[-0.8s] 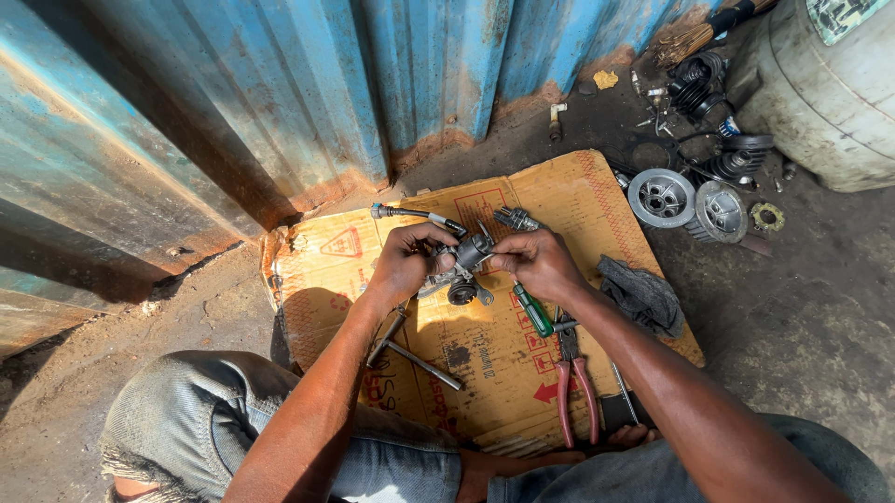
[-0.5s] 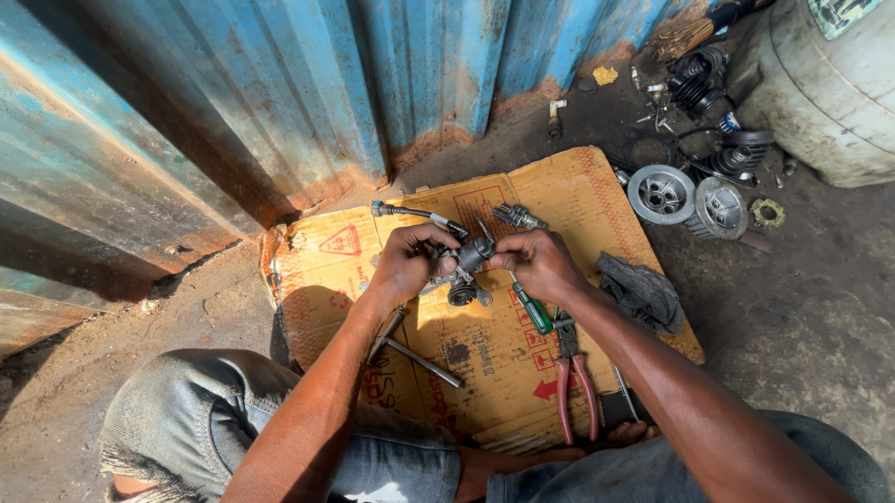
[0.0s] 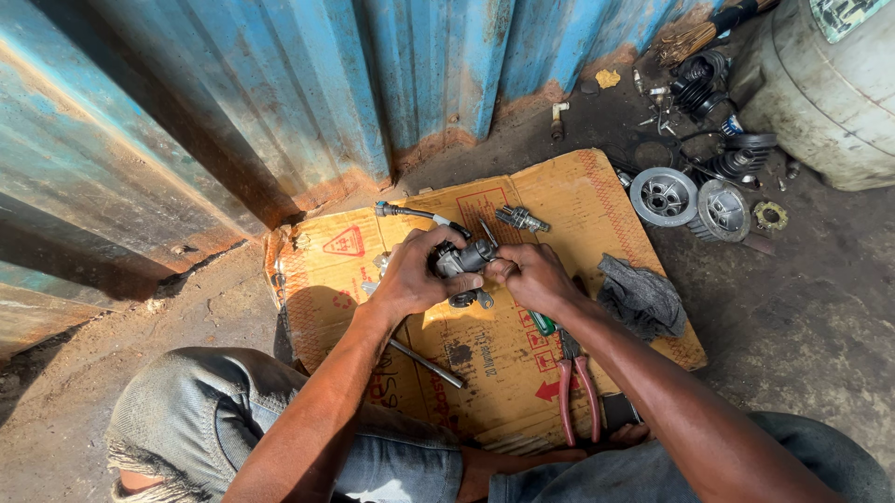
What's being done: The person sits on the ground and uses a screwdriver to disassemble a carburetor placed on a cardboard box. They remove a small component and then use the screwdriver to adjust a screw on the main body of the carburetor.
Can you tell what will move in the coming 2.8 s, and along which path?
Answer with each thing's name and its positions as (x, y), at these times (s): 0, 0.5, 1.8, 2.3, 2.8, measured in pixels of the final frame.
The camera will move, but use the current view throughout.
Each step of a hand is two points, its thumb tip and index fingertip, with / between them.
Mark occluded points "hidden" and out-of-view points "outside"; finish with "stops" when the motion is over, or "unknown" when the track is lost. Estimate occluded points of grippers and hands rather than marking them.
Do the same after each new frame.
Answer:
left hand: (479, 287)/(459, 249) (474, 281)/(450, 243) (480, 277)/(449, 230) stops
right hand: (496, 263)/(493, 272) (490, 260)/(491, 278) (505, 258)/(500, 260) (495, 254)/(492, 251) (502, 260)/(497, 273)

